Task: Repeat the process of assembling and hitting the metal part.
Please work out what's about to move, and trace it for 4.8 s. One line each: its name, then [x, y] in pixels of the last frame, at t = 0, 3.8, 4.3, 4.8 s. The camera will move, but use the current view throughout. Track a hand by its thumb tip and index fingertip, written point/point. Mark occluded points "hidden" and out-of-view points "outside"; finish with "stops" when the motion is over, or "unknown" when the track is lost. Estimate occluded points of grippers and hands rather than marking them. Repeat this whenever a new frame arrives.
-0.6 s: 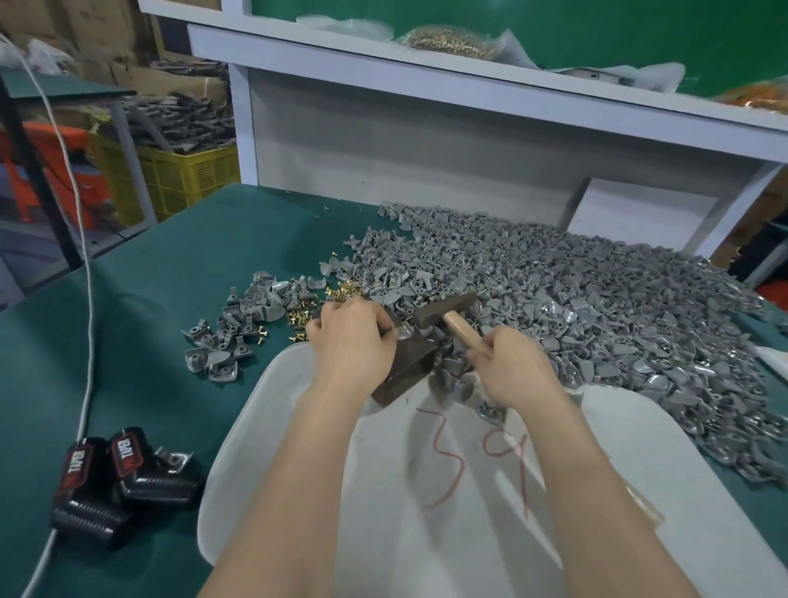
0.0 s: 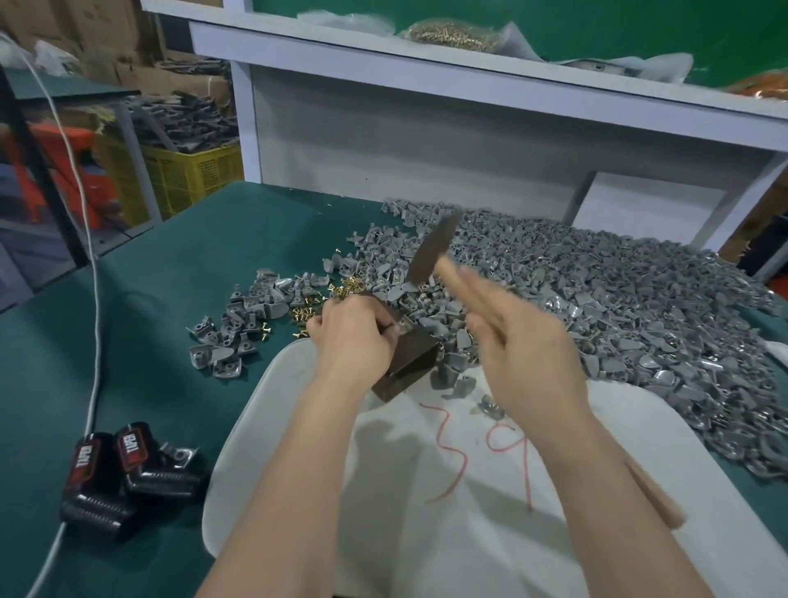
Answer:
wooden-handled hammer: [536, 364] [528, 416] stops
small gray metal part: hidden hidden [293, 228] [378, 257]

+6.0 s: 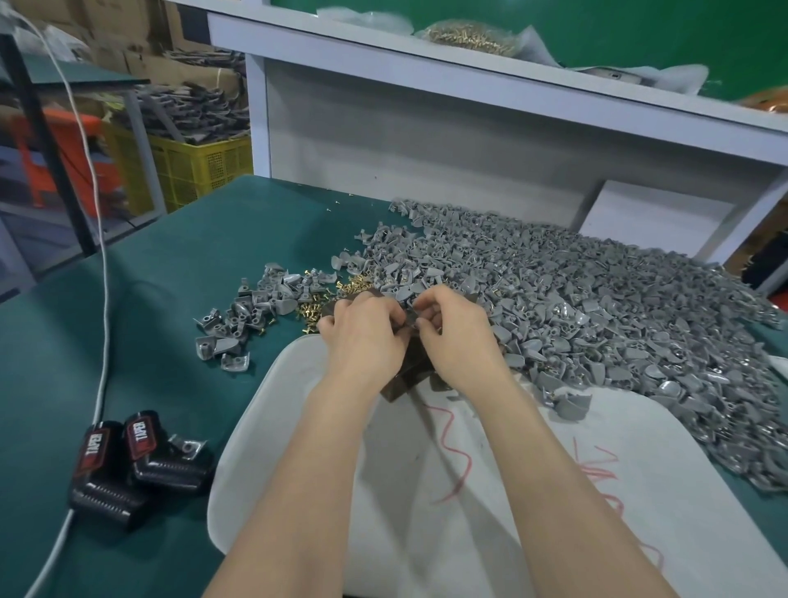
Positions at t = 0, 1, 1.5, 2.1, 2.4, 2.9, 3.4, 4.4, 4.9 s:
wooden-handled hammer: [534, 420] [534, 420] [534, 420] [534, 420] [534, 420] [534, 420] [534, 420] [567, 387] [557, 394]
right hand: [424, 317]/[412, 303] [421, 313]/[407, 306] [415, 315]/[411, 317] [417, 317]/[414, 319] [419, 318]/[416, 323] [420, 315]/[415, 320] [416, 314]/[412, 317] [479, 332]/[461, 283] [474, 329]/[451, 278]

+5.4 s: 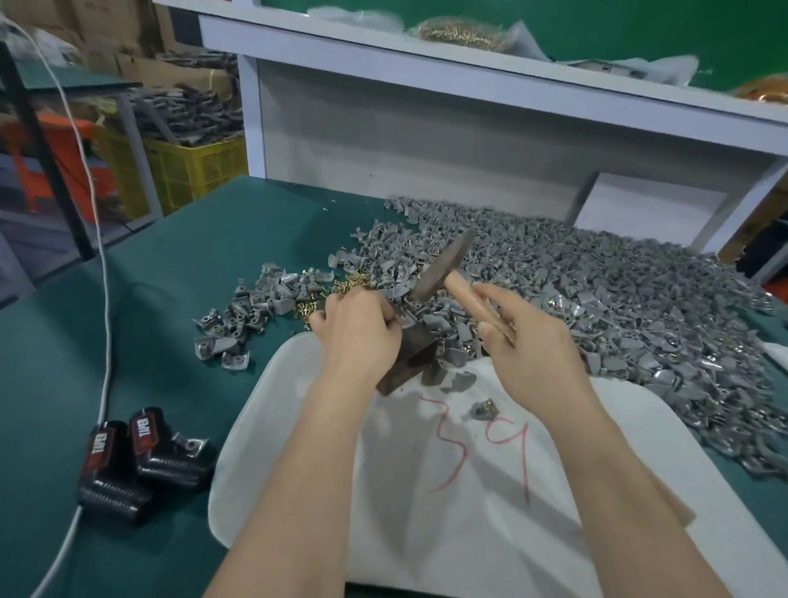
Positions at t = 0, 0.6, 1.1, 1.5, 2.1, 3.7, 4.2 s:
wooden-handled hammer: [548, 372] [545, 401] stops
small gray metal part: [405, 321] [415, 302] hidden hidden hidden hidden hidden
small gray metal part: hidden hidden hidden hidden [296, 247] [377, 266] [412, 322]
left hand: [383, 313]/[390, 320] [410, 295]/[412, 291] [248, 270]/[232, 251] [252, 272]/[235, 257] [310, 248]/[300, 234] [361, 252]/[363, 255] [412, 312]/[413, 311]
right hand: [479, 318]/[470, 278] [419, 301]/[411, 289] [300, 285]/[286, 266] [278, 282]/[282, 277] [340, 254]/[325, 245] [381, 250]/[377, 242] [450, 301]/[434, 291]

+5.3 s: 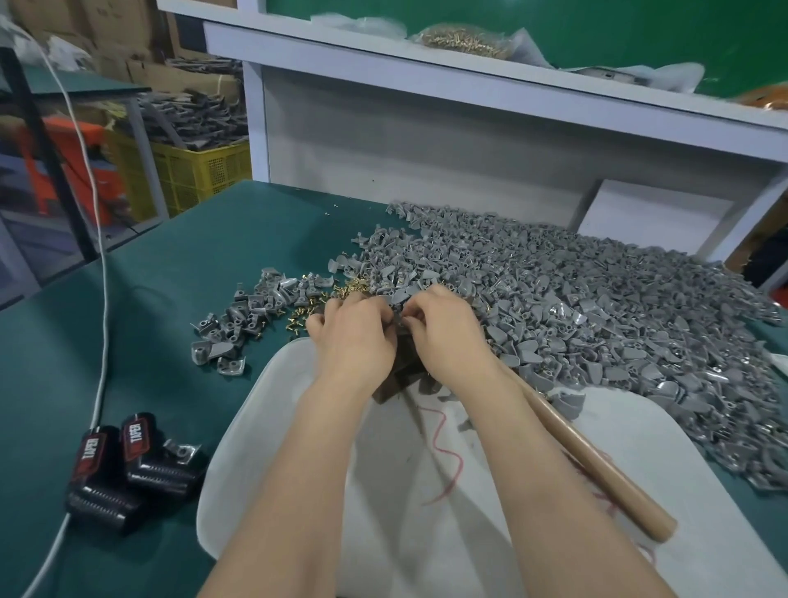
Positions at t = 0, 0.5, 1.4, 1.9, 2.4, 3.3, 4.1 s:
wooden-handled hammer: [545, 413] [545, 413] [545, 413] [545, 413] [545, 413] [544, 360] [545, 383]
left hand: [385, 315]/[389, 316] [370, 324]/[387, 323] [386, 313]/[392, 317] stops
right hand: [407, 313]/[404, 313] [410, 303]/[399, 300] [404, 313]/[401, 319] [406, 310]/[402, 319] [408, 310]/[401, 315] [465, 299]/[452, 243] [457, 322]/[438, 275]

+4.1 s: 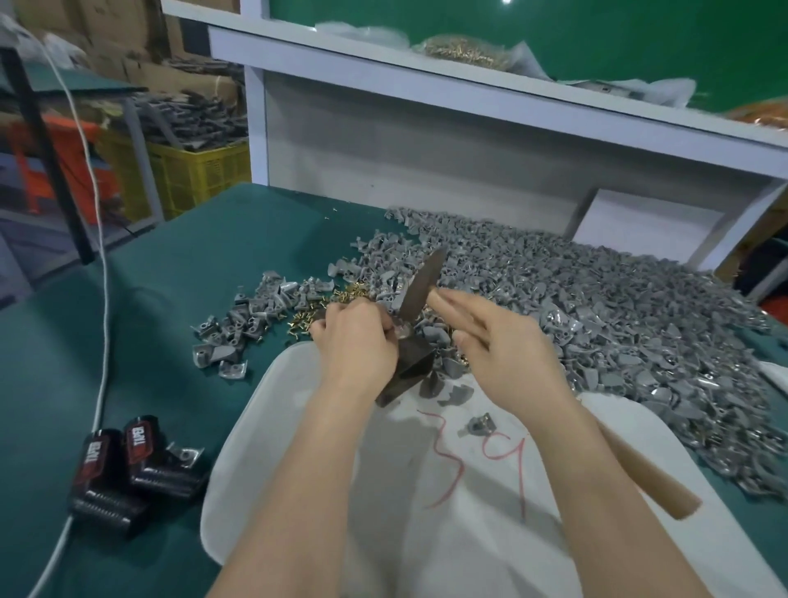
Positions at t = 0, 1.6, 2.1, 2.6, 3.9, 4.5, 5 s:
wooden-handled hammer: [544, 388] [532, 412] stops
small gray metal part: hidden hidden [384, 270] [285, 224] [271, 233] [280, 234] [327, 246]
left hand: [383, 320]/[391, 323] [268, 275]/[257, 247] [380, 273]/[383, 261] [276, 229]/[277, 237] [261, 241]/[264, 245] [266, 243]/[270, 248] [314, 245]/[314, 250]

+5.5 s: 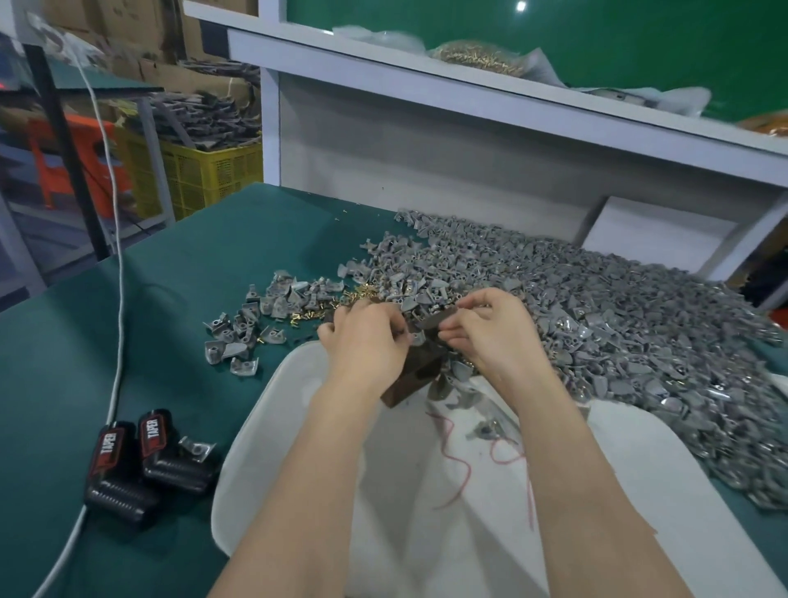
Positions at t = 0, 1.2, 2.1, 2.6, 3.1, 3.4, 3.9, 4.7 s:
right hand: [462, 315]/[452, 307] [418, 321]/[415, 324] [417, 321]/[415, 325] [420, 322]/[412, 329] [415, 320]/[413, 325] [418, 322]/[414, 329] [421, 325]/[416, 330] [416, 319]/[417, 324]

